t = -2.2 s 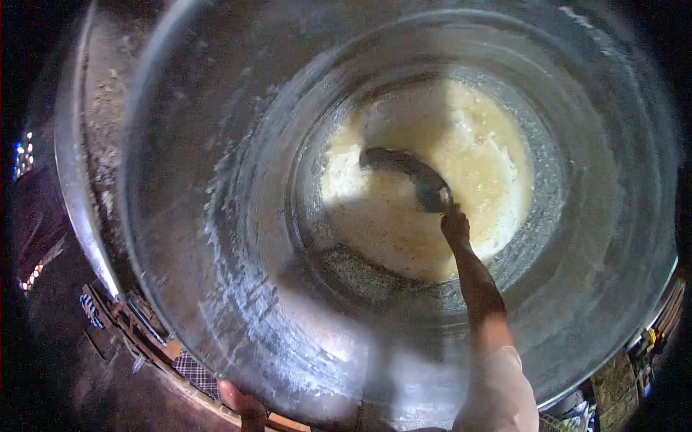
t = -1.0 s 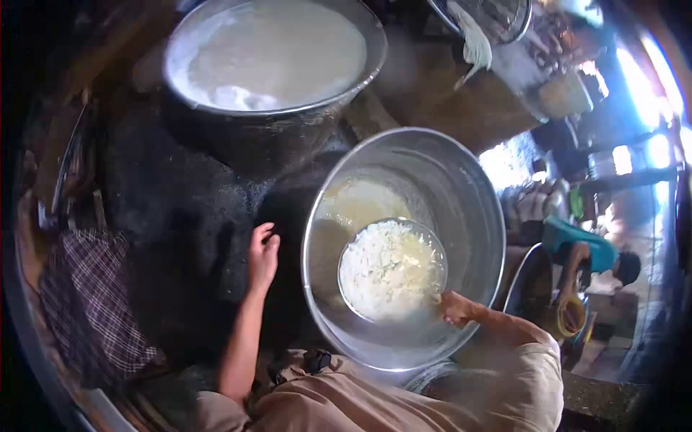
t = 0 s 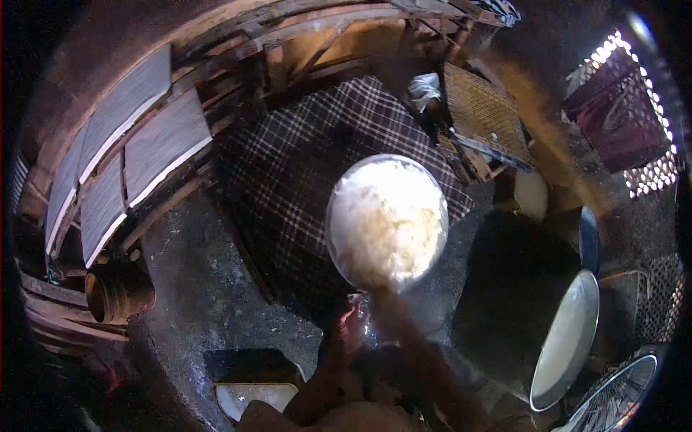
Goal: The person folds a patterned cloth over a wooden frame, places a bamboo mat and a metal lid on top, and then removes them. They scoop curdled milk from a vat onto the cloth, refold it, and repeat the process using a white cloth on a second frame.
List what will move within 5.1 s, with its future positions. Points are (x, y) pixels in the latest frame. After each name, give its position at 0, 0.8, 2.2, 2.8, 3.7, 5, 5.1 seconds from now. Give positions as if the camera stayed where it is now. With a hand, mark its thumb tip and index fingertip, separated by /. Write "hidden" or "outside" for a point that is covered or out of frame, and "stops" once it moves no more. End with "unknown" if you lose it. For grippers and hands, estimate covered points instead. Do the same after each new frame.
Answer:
round metal scoop with wooden handle: (387, 224) (504, 171) (445, 405) (449, 392) outside (327, 171) (344, 172)
left hand: (345, 309)/(351, 302) (331, 283)/(336, 283) (499, 402)/(497, 389) (496, 407)/(489, 393) (474, 396)/(473, 389) (316, 307)/(321, 301) (315, 306)/(320, 300)
right hand: (369, 303)/(371, 293) (464, 224)/(489, 231) (422, 417)/(419, 420) (434, 410)/(432, 406) outside (334, 225)/(325, 227) (344, 233)/(340, 227)

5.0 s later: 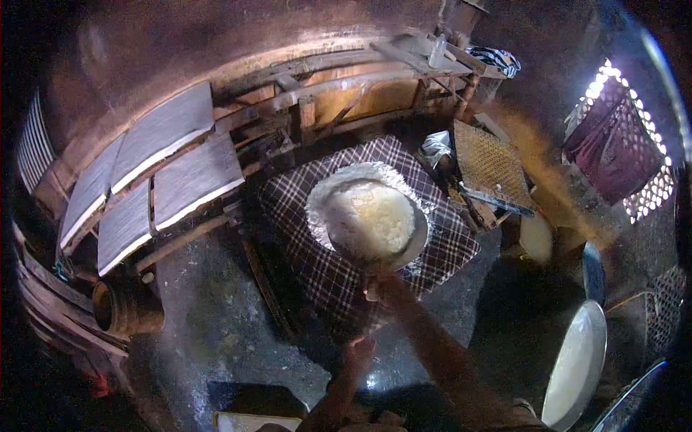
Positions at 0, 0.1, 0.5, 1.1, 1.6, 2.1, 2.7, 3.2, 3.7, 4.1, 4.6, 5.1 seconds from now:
round metal scoop with wooden handle: (375, 225) (386, 225) (528, 236) outside outside outside outside outside (461, 371) (380, 243) (407, 223) (605, 338)
left hand: (358, 335)/(362, 330) (356, 334)/(360, 330) (385, 344)/(386, 339) (517, 429)/(510, 430) (524, 423)/(517, 414) (529, 426)/(523, 416) outside (464, 403)/(465, 396) (362, 331)/(360, 330) (343, 332)/(347, 329) (347, 320)/(349, 322) (444, 354)/(441, 350)
right hand: (379, 267)/(371, 268) (385, 275)/(381, 269) (504, 293)/(518, 291) outside outside outside outside outside (455, 427)/(451, 420) (368, 304)/(365, 302) (394, 251)/(388, 259) (564, 376)/(564, 376)

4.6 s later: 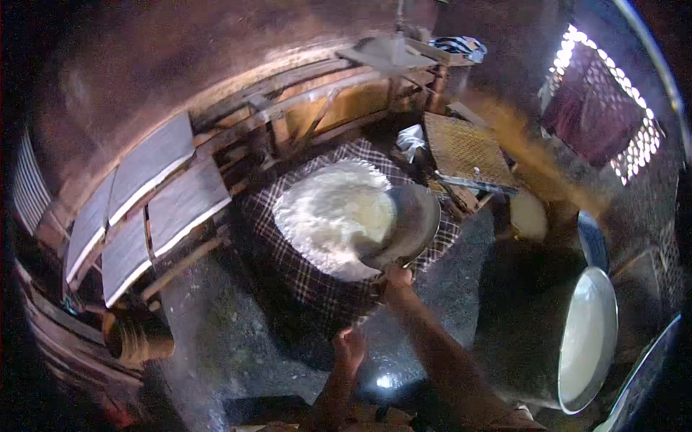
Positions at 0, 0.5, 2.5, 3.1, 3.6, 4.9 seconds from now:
round metal scoop with wooden handle: (394, 226) (612, 313) outside (531, 424) (425, 311) (598, 287)
left hand: (348, 328)/(350, 329) (448, 350)/(445, 346) (533, 415)/(524, 413) (464, 373)/(464, 365) (360, 346)/(361, 342) (463, 371)/(463, 363)
right hand: (384, 256)/(380, 264) (574, 357)/(574, 356) outside outside (444, 375)/(434, 373) (561, 345)/(564, 344)

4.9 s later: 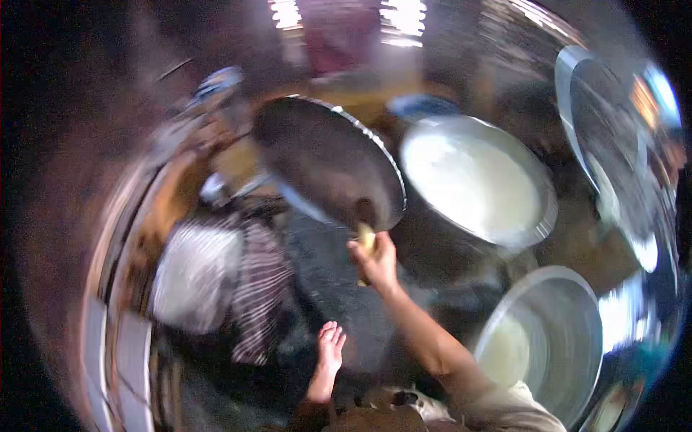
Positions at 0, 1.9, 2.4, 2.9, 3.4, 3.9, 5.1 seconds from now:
round metal scoop with wooden handle: (329, 164) (506, 333) (543, 323) (455, 319) (260, 300) (226, 299) (508, 345)
left hand: (332, 328)/(331, 321) (428, 279)/(424, 277) (472, 305)/(471, 301) (298, 346)/(295, 340) (278, 367)/(277, 363) (295, 363)/(294, 359) (486, 291)/(481, 296)
right hand: (353, 240)/(364, 235) (489, 350)/(488, 349) (543, 362)/(542, 362) (489, 367)/(485, 363) (299, 351)/(293, 343) (254, 342)/(254, 334) (499, 377)/(495, 380)

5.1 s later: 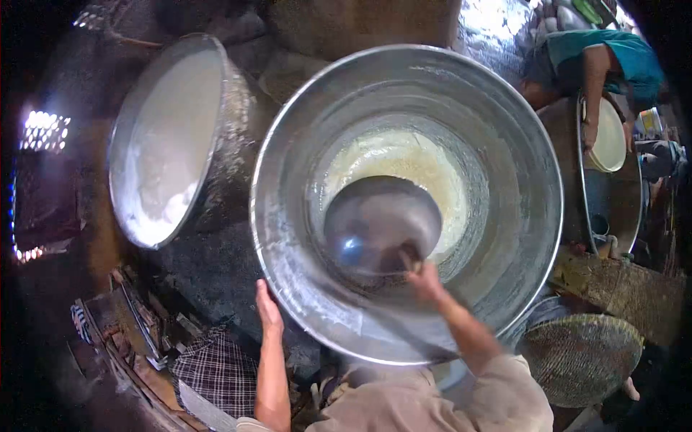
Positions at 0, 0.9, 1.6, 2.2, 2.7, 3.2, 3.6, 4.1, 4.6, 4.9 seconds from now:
round metal scoop with wooden handle: (383, 226) (393, 245) (407, 265) (332, 303) (241, 401) (238, 426) (227, 415) (150, 405) (353, 219) (431, 197)
left hand: (259, 279)/(272, 271) (237, 306)/(239, 305) (287, 282)/(285, 276) (286, 394)/(285, 388) (292, 416)/(290, 414) (289, 419)/(286, 417) (285, 417)/(286, 413) (267, 402)/(265, 398) (260, 278)/(272, 271) (246, 274)/(258, 273)
right hand: (408, 270)/(412, 269) (426, 247)/(425, 242) (458, 281)/(451, 273) (411, 343)/(402, 331) (276, 412)/(276, 406) (261, 427)/(260, 425) (241, 411)/(242, 409) (185, 403)/(175, 392) (371, 274)/(377, 268) (439, 233)/(441, 234)

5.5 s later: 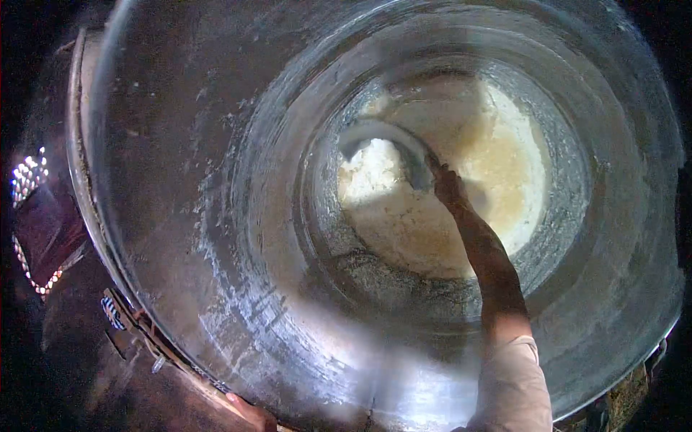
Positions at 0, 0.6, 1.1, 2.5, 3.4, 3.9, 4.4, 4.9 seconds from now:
round metal scoop with wooden handle: (384, 162) (406, 242) (473, 311) (266, 390) (244, 399) (170, 418) (481, 215) (511, 107)
left hand: (236, 394)/(234, 381) (250, 403)/(233, 395) (261, 368)/(277, 357) (307, 387)/(306, 382) (300, 399)/(298, 398) (273, 388)/(273, 379) (251, 329)/(267, 307) (244, 353)/(231, 342)
right hand: (439, 178)/(445, 163) (446, 240)/(442, 230) (519, 345)/(512, 332) (284, 399)/(284, 396) (239, 398)/(242, 398) (206, 425)/(193, 415) (461, 288)/(460, 290) (501, 153)/(505, 157)

